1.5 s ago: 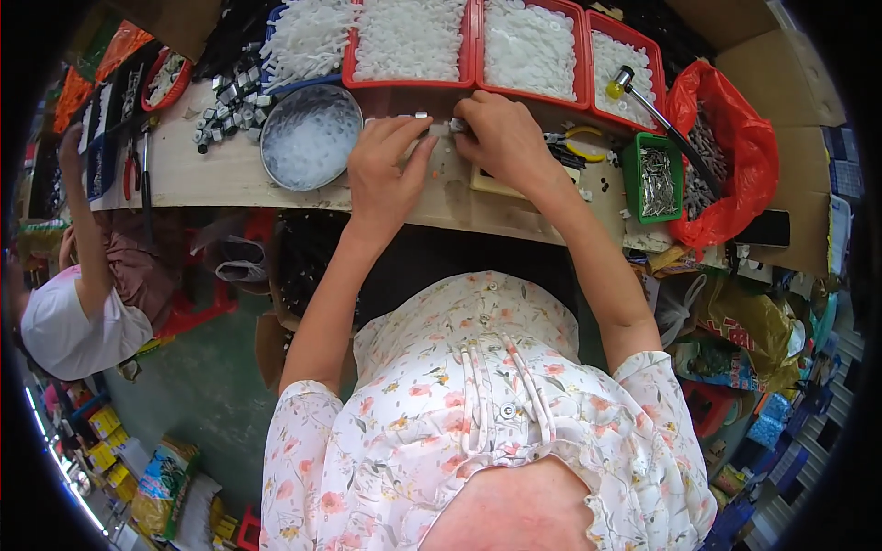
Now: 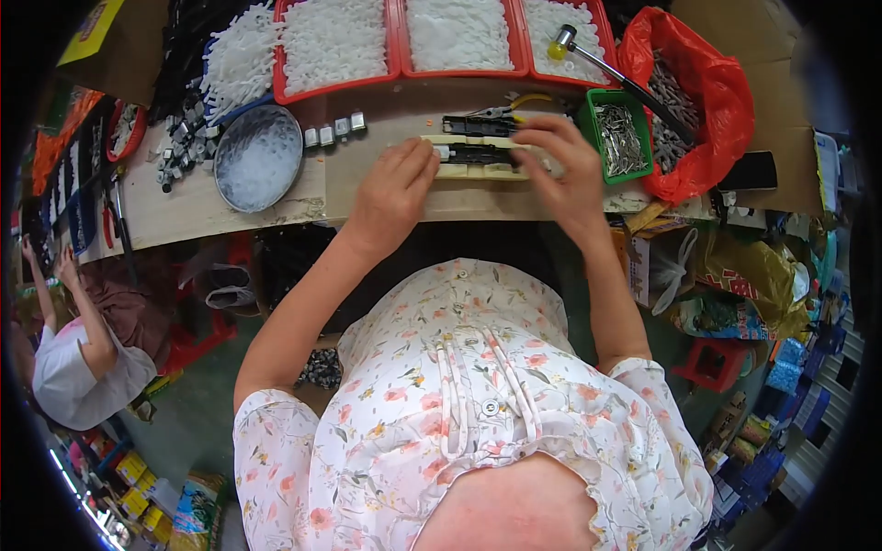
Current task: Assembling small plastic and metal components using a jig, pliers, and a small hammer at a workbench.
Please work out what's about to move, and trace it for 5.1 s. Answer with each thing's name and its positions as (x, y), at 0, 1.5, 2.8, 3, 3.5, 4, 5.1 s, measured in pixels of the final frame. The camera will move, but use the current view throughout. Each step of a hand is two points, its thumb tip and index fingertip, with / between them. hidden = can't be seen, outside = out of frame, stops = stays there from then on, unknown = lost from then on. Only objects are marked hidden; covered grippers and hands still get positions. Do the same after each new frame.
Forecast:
small white plastic gear: hidden hidden hidden hidden (488, 59) (497, 101) (501, 116)
thin metal pin: hidden hidden hidden hidden (629, 142) (507, 103) (506, 113)
left hand: (421, 181)/(434, 156) (440, 190)/(456, 162) (450, 45)/(450, 38) (448, 45)/(444, 44) (484, 51)/(484, 55) (486, 94)/(489, 96) (477, 108)/(481, 104)
right hand: (519, 158)/(518, 139) (477, 155)/(474, 143) (619, 133)/(620, 128) (615, 128)/(616, 123) (610, 120)/(614, 117) (517, 111)/(525, 104) (509, 119)/(522, 116)

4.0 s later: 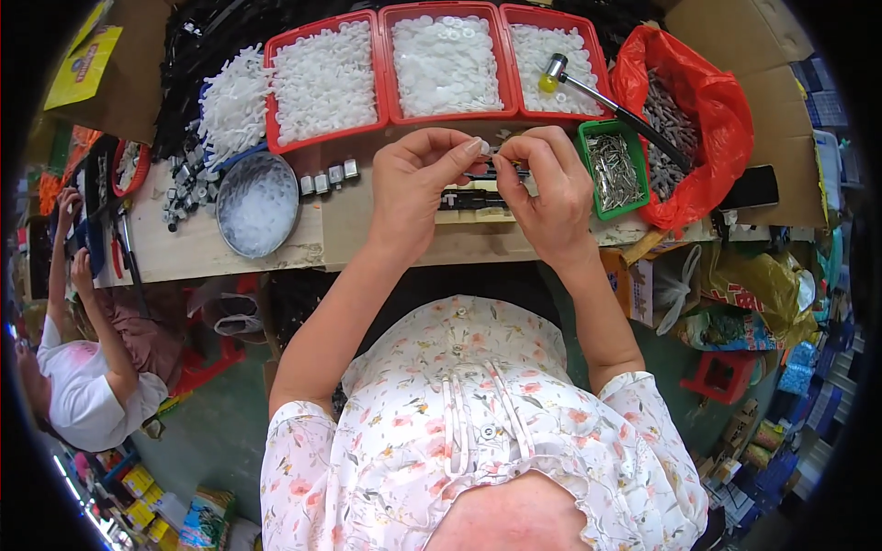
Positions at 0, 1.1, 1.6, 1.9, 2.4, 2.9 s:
small white plastic gear: (484, 147) (487, 164) (475, 171) (471, 183) (452, 199) (454, 198)
thin metal pin: (493, 150) (493, 161) (479, 173) (473, 185) hidden hidden
left hand: (472, 142)/(476, 142) (463, 158)/(468, 152) (463, 169)/(469, 174) (458, 188)/(461, 194) (451, 235)/(454, 216) (445, 237)/(458, 210)
right hand: (504, 157)/(511, 151) (496, 167)/(509, 162) (493, 178)/(497, 166) (481, 188)/(487, 180) (475, 201)/(476, 193) (473, 204)/(474, 194)

